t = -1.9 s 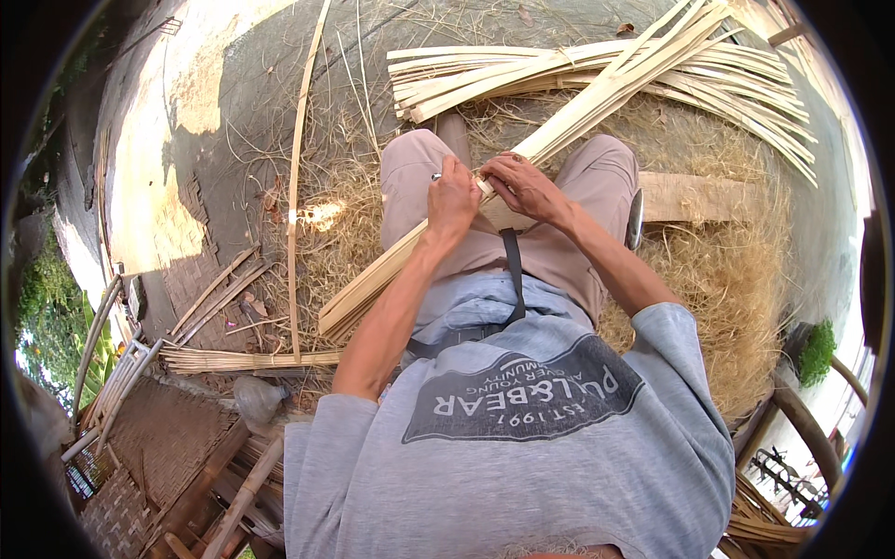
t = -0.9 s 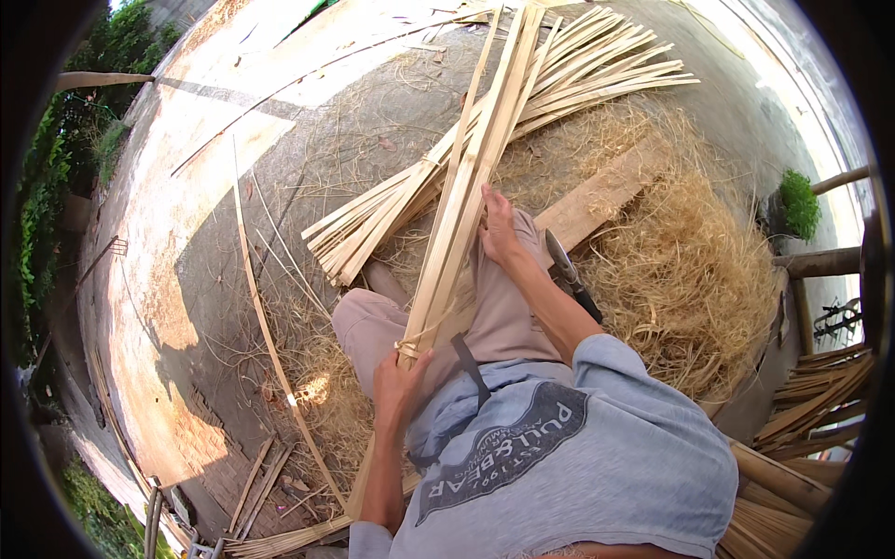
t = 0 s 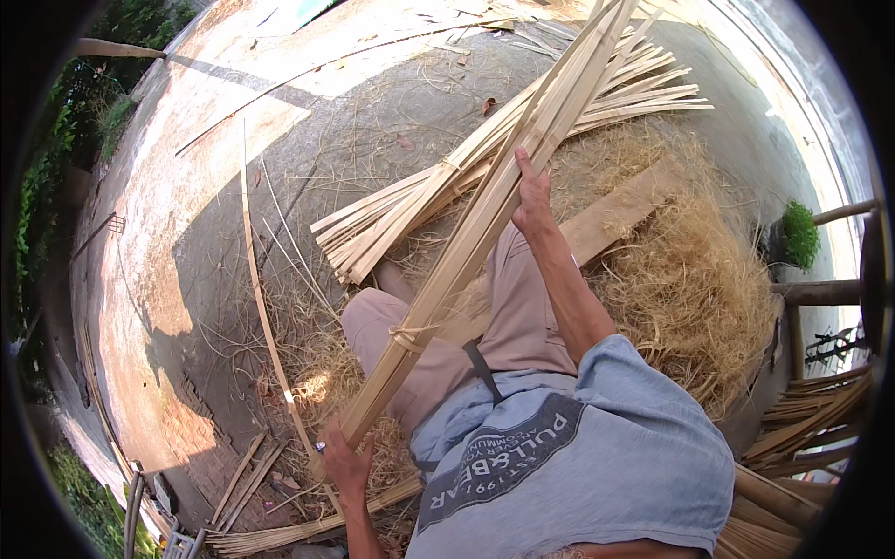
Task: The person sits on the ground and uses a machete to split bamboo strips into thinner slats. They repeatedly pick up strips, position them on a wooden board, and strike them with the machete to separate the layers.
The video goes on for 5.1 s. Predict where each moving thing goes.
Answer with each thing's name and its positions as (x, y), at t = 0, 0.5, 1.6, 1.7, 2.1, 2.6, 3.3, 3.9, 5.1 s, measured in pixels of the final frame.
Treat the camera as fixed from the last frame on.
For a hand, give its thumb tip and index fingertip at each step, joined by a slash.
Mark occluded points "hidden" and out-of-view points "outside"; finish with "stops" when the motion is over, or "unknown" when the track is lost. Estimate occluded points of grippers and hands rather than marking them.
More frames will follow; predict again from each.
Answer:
tied bundle of long bamboo strips: (466, 249) (462, 184) (482, 196) (483, 198) (480, 202) (485, 202) (479, 203) (448, 167) (459, 276)
left hand: (374, 434)/(339, 413) (387, 317)/(370, 295) (431, 320)/(401, 309) (432, 321)/(402, 309) (431, 324)/(400, 311) (432, 322)/(404, 308) (419, 325)/(393, 310) (381, 274)/(357, 243) (367, 478)/(335, 442)
right hand: (516, 151)/(513, 148) (493, 194)/(493, 192) (473, 226)/(472, 232) (472, 228)/(471, 232) (466, 226)/(471, 240) (474, 225)/(472, 230) (463, 234)/(465, 247) (537, 281)/(538, 275) (504, 223)/(466, 217)

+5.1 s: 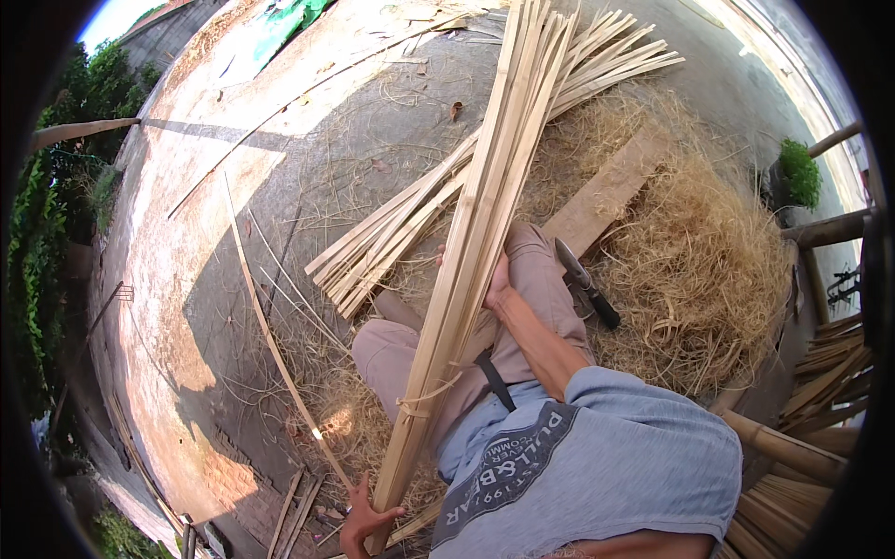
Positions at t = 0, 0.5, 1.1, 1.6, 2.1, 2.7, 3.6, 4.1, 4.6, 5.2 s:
tied bundle of long bamboo strips: (454, 293) (465, 307) (474, 314) (472, 320) (474, 317) (471, 318) (474, 300) (471, 300) (469, 300) (467, 307)
left hand: (399, 502)/(365, 472) (465, 235)/(461, 247) (457, 379)/(450, 359) (467, 389)/(454, 362) (469, 388)/(455, 359) (469, 386)/(455, 358) (462, 389)/(451, 369) (462, 390)/(449, 369) (459, 388)/(446, 371) (456, 385)/(447, 370)
right hand: (490, 231)/(450, 234) (477, 295)/(435, 303) (509, 216)/(509, 212) (466, 229)/(463, 223) (463, 229)/(464, 224) (453, 272)/(454, 268) (545, 165)/(544, 165) (540, 166)/(544, 171) (538, 165)/(536, 165) (533, 169)/(524, 160)

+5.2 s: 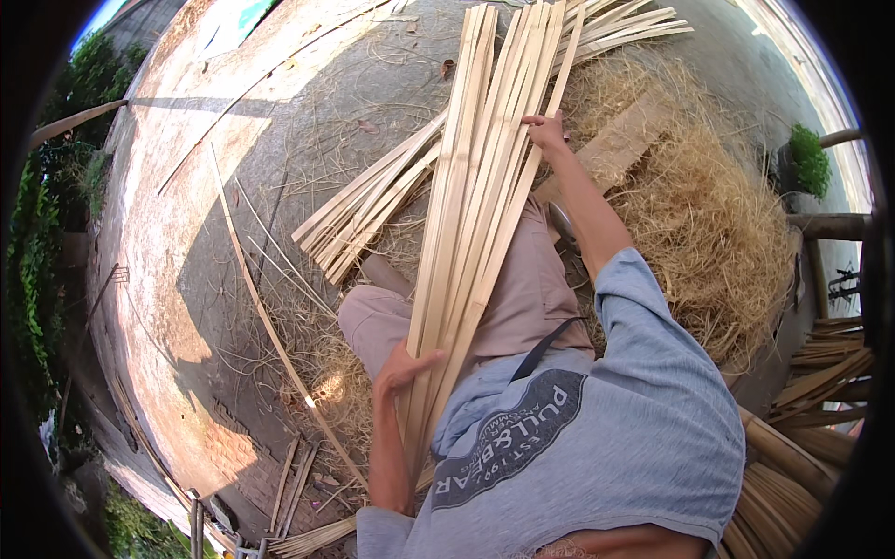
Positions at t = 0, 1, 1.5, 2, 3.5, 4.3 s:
tied bundle of long bamboo strips: (456, 273) (459, 268) (457, 268) (444, 285) (445, 296) (436, 284)
left hand: (443, 355)/(435, 338) (441, 352)/(436, 337) (442, 352)/(435, 337) (419, 431)/(402, 405) (426, 433)/(412, 407) (429, 431)/(415, 408)
right hand: (529, 129)/(520, 119) (524, 122)/(526, 127) (543, 170)/(542, 172) (515, 114)/(512, 112) (573, 78)/(551, 74) (532, 155)/(487, 160)

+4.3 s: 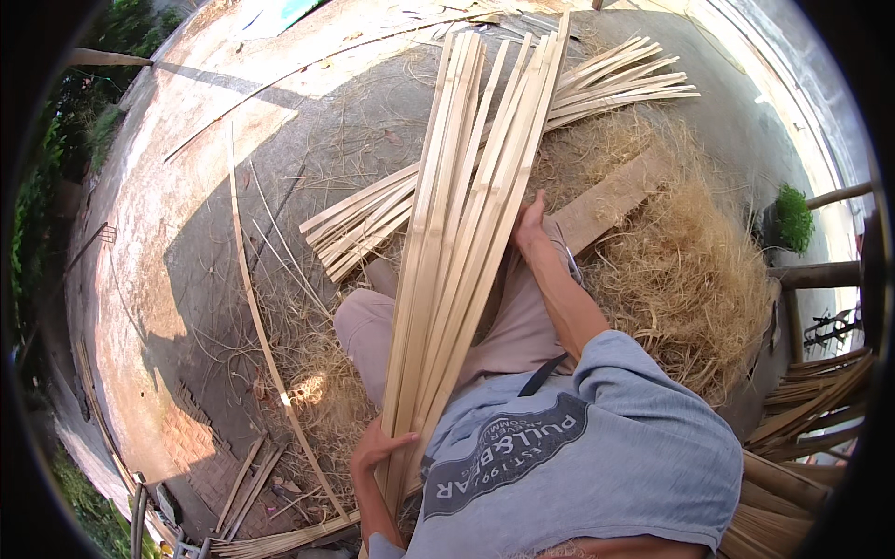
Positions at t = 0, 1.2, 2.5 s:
tied bundle of long bamboo strips: (441, 293) (483, 300) (681, 445)
left hand: (417, 439)/(402, 416) (410, 531)/(395, 515) outside
right hand: (542, 187)/(499, 188) (492, 266)/(423, 263) (747, 296)/(708, 269)

